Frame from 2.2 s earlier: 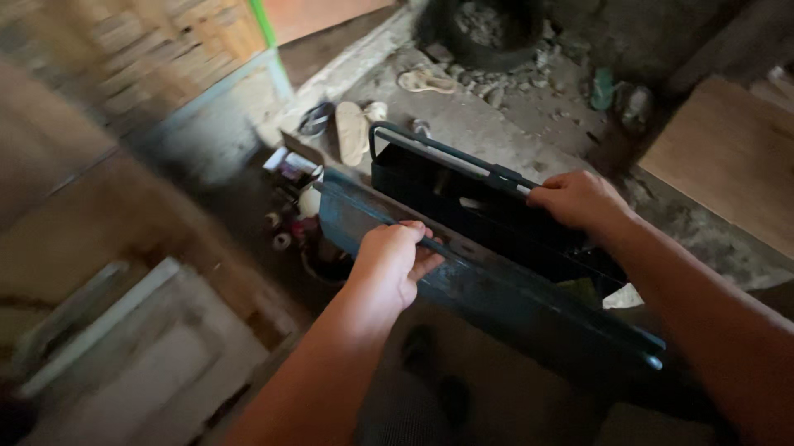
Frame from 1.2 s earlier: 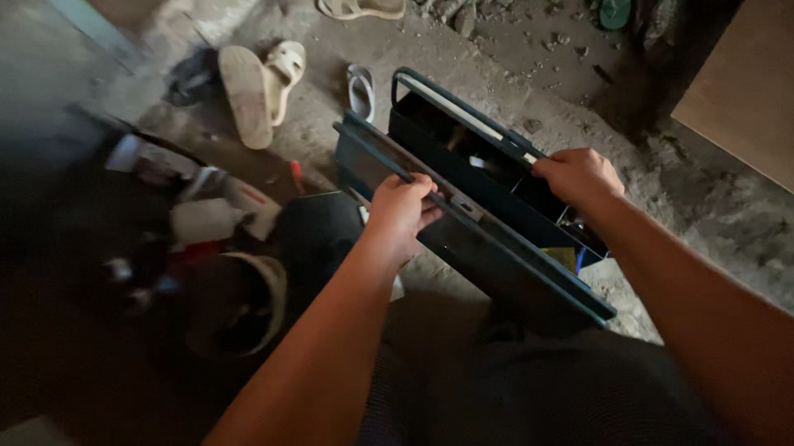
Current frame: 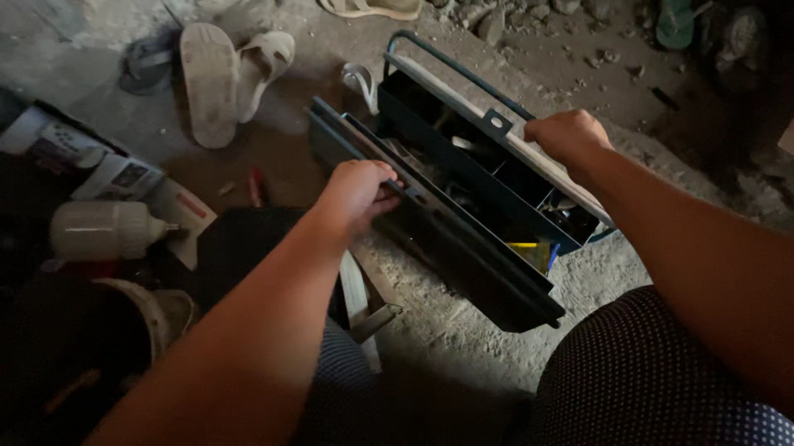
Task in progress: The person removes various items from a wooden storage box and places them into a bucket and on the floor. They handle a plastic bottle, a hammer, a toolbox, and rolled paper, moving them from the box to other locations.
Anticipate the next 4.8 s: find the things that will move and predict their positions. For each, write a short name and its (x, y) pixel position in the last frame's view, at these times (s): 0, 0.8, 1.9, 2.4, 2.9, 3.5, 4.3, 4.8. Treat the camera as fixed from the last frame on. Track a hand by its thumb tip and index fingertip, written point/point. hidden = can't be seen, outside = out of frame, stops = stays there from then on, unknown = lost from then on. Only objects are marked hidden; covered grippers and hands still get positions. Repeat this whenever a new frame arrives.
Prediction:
blue metal cantilever toolbox: (457, 192) (439, 191) (442, 190) (446, 221) stops
left hand: (389, 172)/(390, 170) (366, 186)/(367, 189) (358, 187)/(311, 177) (359, 179)/(312, 156) (364, 176)/(330, 146) (423, 234)/(415, 214) unknown
right hand: (527, 138)/(539, 140) (517, 118)/(536, 116) (505, 127)/(524, 109) (487, 129)/(495, 108) (474, 145)/(478, 135) (454, 171)/(455, 158) unknown

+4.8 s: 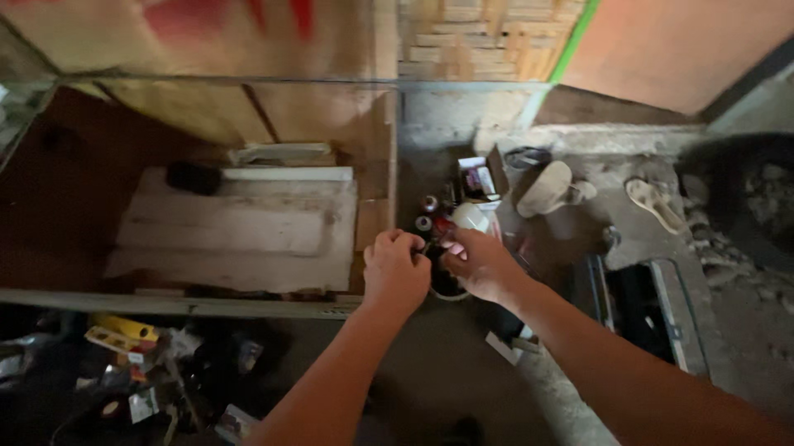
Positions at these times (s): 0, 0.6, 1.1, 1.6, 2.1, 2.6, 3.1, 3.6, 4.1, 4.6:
black oval plate: (193, 178) (193, 178) (193, 178) (193, 178) (193, 178) (193, 178) (186, 189) (190, 220) (220, 229) (231, 233)
thin rods in a white plastic sleeve: (283, 155) (283, 155) (283, 155) (283, 155) (283, 155) (283, 155) (283, 155) (283, 155) (286, 164) (285, 177)
left hand: (420, 257)/(418, 246) (235, 236)/(236, 230) (153, 210)/(157, 208) (140, 199)/(144, 199) (125, 206)/(129, 206) (113, 204)/(121, 203) (132, 209)/(137, 205) (137, 200)/(140, 206) (160, 208)/(161, 211) (165, 215)/(169, 206)
right hand: (444, 258)/(446, 244) (288, 213)/(298, 204) (246, 190)/(255, 184) (205, 187)/(212, 187) (160, 195)/(169, 198) (160, 198)/(168, 199) (149, 186)/(158, 185) (171, 199)/(178, 203) (237, 174)/(239, 162) (234, 174)/(242, 178)

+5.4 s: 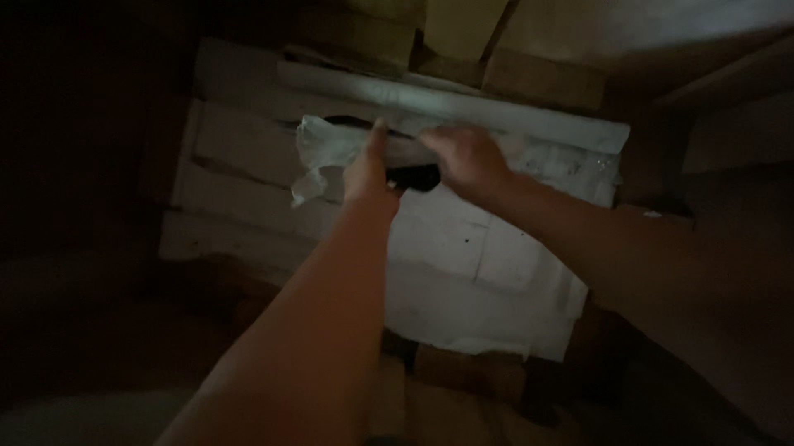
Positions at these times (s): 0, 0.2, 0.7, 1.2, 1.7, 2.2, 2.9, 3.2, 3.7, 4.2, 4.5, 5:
black oval plate: (387, 155) (365, 167) (343, 201) (356, 209) (378, 233) (479, 254) outside outside hidden hidden hidden hidden
thin rods in a white plastic sleeve: (395, 151) (380, 172) (354, 204) (368, 218) (397, 240) (567, 302) outside outside hidden hidden hidden hidden
rolled white paper: (453, 105) (453, 105) (436, 111) (437, 174) (465, 167) outside hidden hidden hidden hidden hidden hidden
left hand: (376, 120)/(382, 143) (354, 149)/(355, 169) (316, 181)/(319, 204) (335, 183)/(341, 201) (380, 196)/(368, 226) (658, 240)/(558, 285) unknown
right hand: (438, 155)/(418, 137) (420, 180)/(419, 151) (463, 140)/(460, 107) (451, 185)/(457, 168) (488, 211)/(492, 176) outside unknown

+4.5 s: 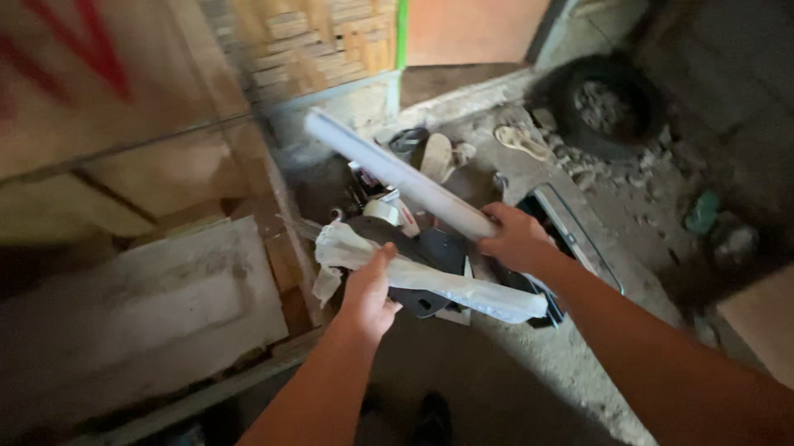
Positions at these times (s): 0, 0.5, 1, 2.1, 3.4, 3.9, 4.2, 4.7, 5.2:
black oval plate: (399, 263) (464, 212) (506, 201) (489, 261) (482, 299) (481, 297) (490, 294) stops
thin rods in a white plastic sleeve: (422, 276) (479, 231) (510, 214) (498, 264) (485, 287) (485, 291) (492, 286) (518, 295) (518, 295)
rolled white paper: (465, 219) (537, 197) (588, 204) (542, 227) (507, 253) (493, 270) (493, 274) (519, 276) (519, 276)
left hand: (391, 245)/(396, 250) (454, 205)/(457, 213) (483, 198)/(486, 204) (484, 253)/(482, 256) (480, 277)/(472, 281) (481, 277)/(466, 282) (484, 272)/(460, 275) (481, 266)/(460, 262) (475, 241)/(466, 246)
right hand: (481, 245)/(486, 210) (546, 228)/(555, 208) (589, 230)/(600, 215) (549, 244)/(557, 233) (497, 258)/(506, 259) (501, 287)/(502, 279) (499, 288)/(497, 283) (487, 264)/(484, 255) (469, 239)/(465, 239)

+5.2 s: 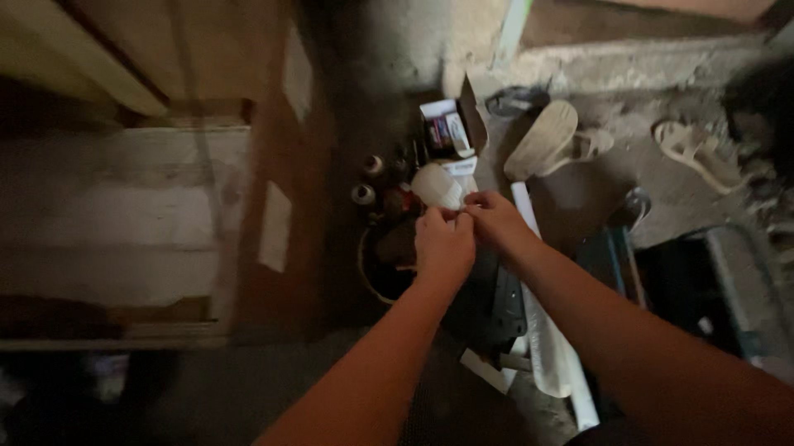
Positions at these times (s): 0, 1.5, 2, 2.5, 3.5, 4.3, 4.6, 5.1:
left hand: (466, 214)/(451, 215) outside/(172, 245) outside outside outside outside outside/(8, 139) (138, 160)/(146, 155)

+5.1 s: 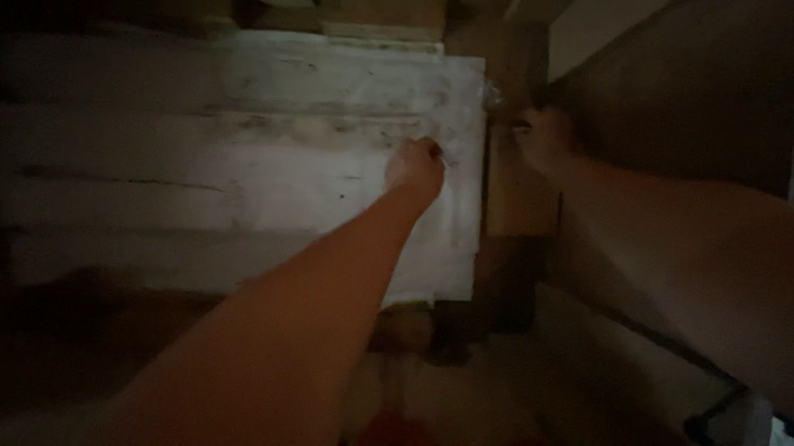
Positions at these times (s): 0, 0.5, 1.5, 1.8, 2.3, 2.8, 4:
small clear plastic wrapper: (493, 95) (475, 96) (447, 58) outside hidden hidden hidden
small white scrap: (443, 159) (442, 147) (437, 77) hidden hidden hidden hidden
left hand: (436, 162)/(435, 153) (423, 179)/(439, 165) (439, 102)/(439, 95) unknown
right hand: (526, 133)/(524, 127) (485, 106)/(490, 102) (485, 59)/(468, 41) unknown

